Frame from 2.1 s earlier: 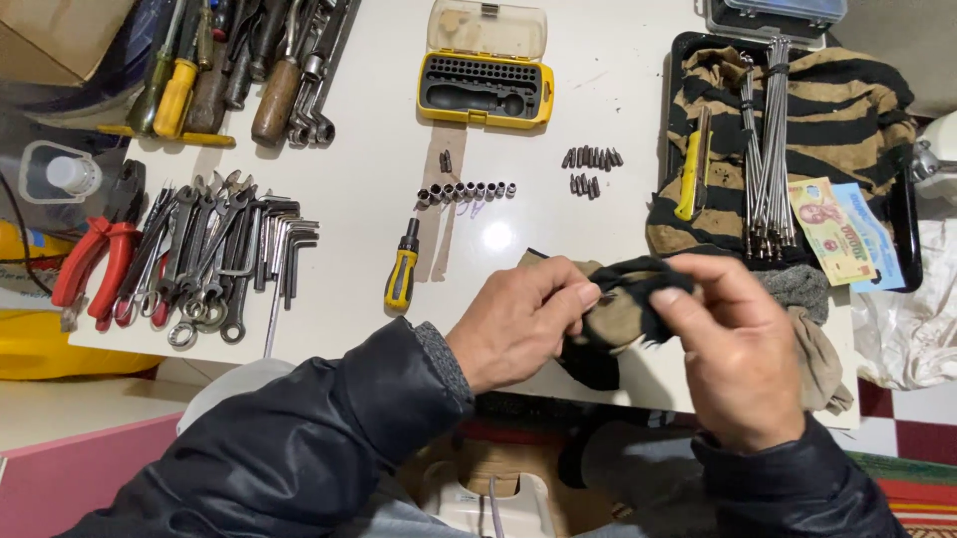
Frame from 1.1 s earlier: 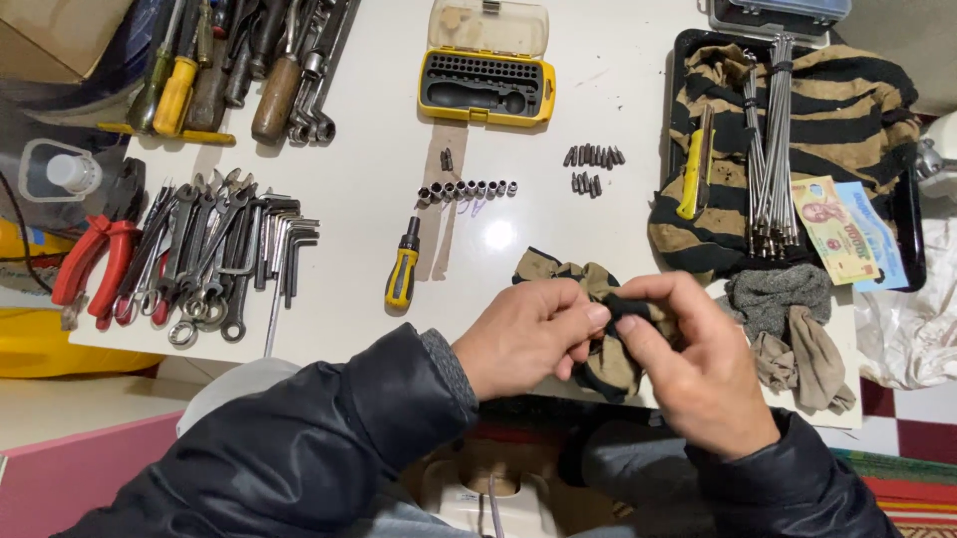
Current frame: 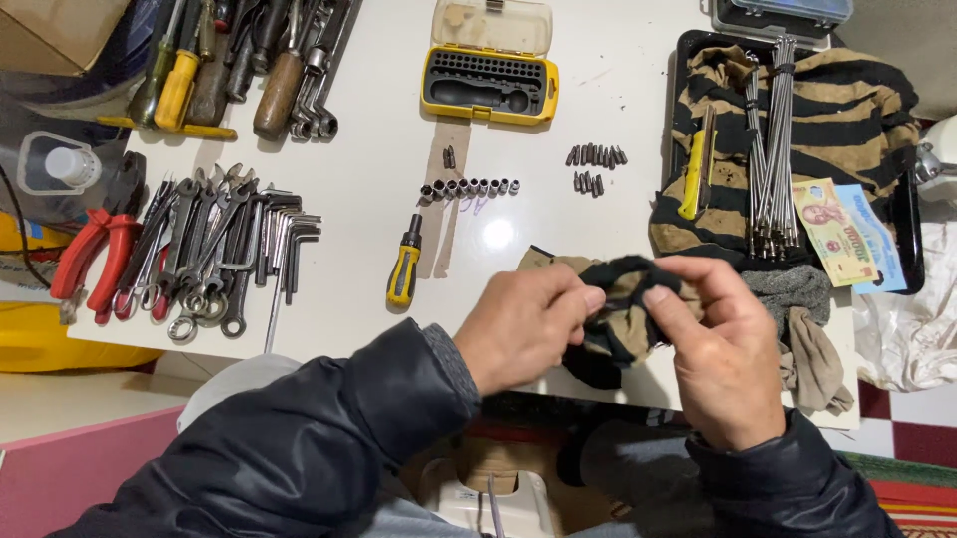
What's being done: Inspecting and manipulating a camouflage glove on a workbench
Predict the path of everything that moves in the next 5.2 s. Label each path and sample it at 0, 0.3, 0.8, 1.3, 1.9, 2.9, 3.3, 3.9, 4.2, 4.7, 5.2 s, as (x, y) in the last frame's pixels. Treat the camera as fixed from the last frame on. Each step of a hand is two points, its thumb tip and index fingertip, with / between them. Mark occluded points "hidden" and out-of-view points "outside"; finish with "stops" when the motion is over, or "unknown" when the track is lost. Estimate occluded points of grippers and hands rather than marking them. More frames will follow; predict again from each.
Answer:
left hand: (598, 294)/(585, 323) (596, 295)/(588, 331) (600, 309)/(583, 333) (596, 301)/(589, 338) (597, 291)/(583, 321) (595, 310)/(587, 338) (602, 306)/(588, 316) (597, 306)/(583, 327) (601, 314)/(587, 322) (606, 321)/(584, 334) (588, 309)/(586, 343)
right hand: (646, 295)/(648, 270) (623, 317)/(610, 296) (620, 328)/(614, 309) (630, 328)/(614, 310) (633, 300)/(635, 267) (629, 330)/(613, 307) (625, 319)/(624, 290) (618, 322)/(611, 298) (622, 325)/(618, 297) (618, 325)/(618, 305) (620, 332)/(608, 312)

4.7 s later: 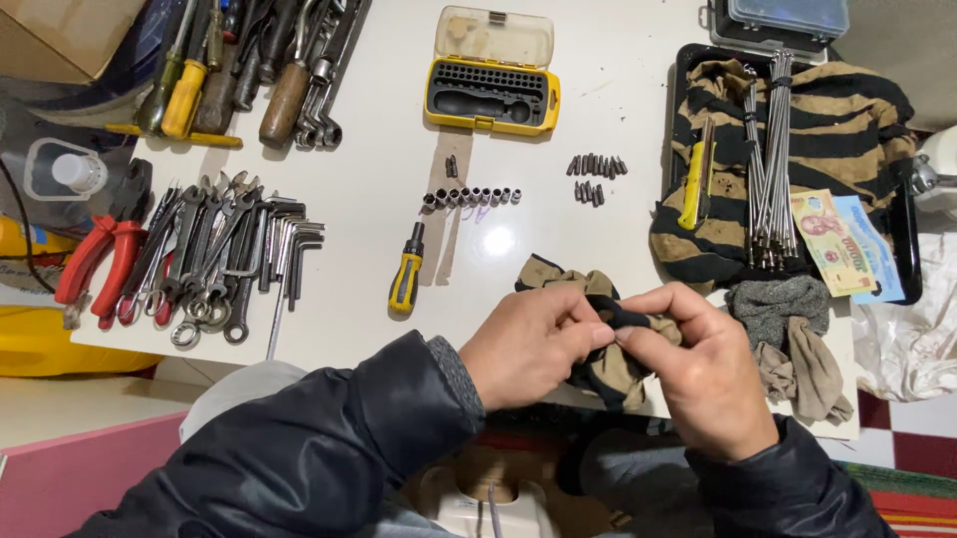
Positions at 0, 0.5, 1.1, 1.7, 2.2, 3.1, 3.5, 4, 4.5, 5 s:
black and tan camouflage cloth: (607, 329) (600, 325) (605, 318) (594, 319) (599, 321) (605, 321) (612, 325) (621, 325) stops
left hand: (608, 330)/(586, 342) (590, 317)/(588, 352) (589, 294)/(595, 326) (590, 306)/(592, 325) (599, 307)/(598, 325) (604, 301)/(597, 328) (608, 305)/(600, 332) (609, 318)/(605, 336) (605, 315)/(613, 331) (606, 313)/(612, 331)
right hand: (620, 334)/(619, 314) (622, 341)/(610, 321) (632, 319)/(633, 287) (605, 331)/(608, 301) (608, 326)/(612, 300) (618, 319)/(625, 290) (630, 311)/(631, 285) (634, 311)/(638, 284) (642, 305)/(648, 280) (648, 305)/(656, 278)

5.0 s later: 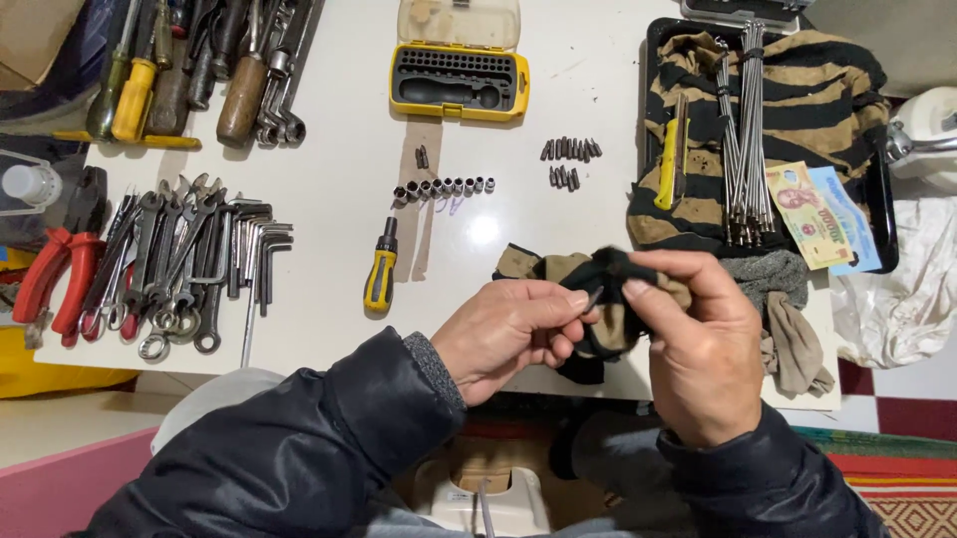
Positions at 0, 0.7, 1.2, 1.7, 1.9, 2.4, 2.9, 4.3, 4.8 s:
black and tan camouflage cloth: (604, 306) (579, 307) (581, 305) (600, 313) (604, 310) (594, 310) (583, 306) (596, 310) (584, 309)
right hand: (628, 290)/(635, 262) (598, 317)/(592, 289) (604, 314)/(598, 286) (620, 300)/(619, 276) (628, 296)/(631, 268) (614, 309)/(614, 276) (606, 317)/(596, 292) (615, 309)/(609, 285) (599, 316)/(595, 287)

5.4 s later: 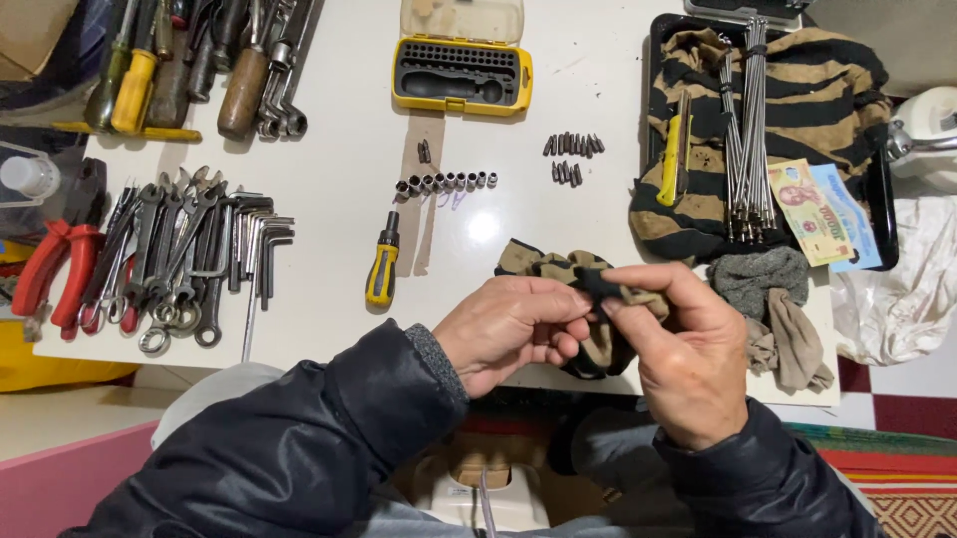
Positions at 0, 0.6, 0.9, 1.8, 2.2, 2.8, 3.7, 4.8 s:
black and tan camouflage cloth: (592, 303) (607, 303) (597, 316) (594, 329) (591, 327) (591, 309) (599, 306) (597, 325)
left hand: (588, 306)/(586, 320) (586, 304)/(592, 320) (587, 306)/(591, 320) (587, 307)/(568, 326) (583, 302)/(573, 321) (583, 303)/(584, 324) (577, 295)/(573, 323) (582, 314)/(571, 320)
right hand: (615, 302)/(611, 276) (635, 288)/(633, 260) (611, 299)/(599, 296) (606, 307)/(621, 334) (605, 299)/(625, 335) (606, 300)/(593, 281) (624, 286)/(624, 265) (604, 316)/(597, 299)

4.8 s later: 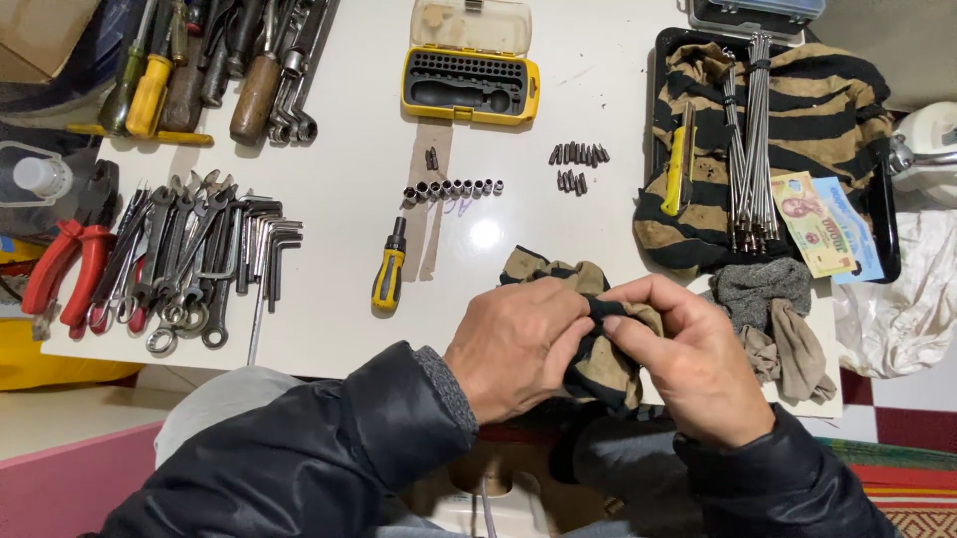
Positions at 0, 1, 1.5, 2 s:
left hand: (587, 321)/(576, 327) (585, 283)/(588, 285) (580, 280)/(581, 286) (582, 287)/(595, 290)
right hand: (608, 323)/(601, 306) (631, 304)/(630, 285) (643, 295)/(637, 265) (618, 303)/(613, 271)

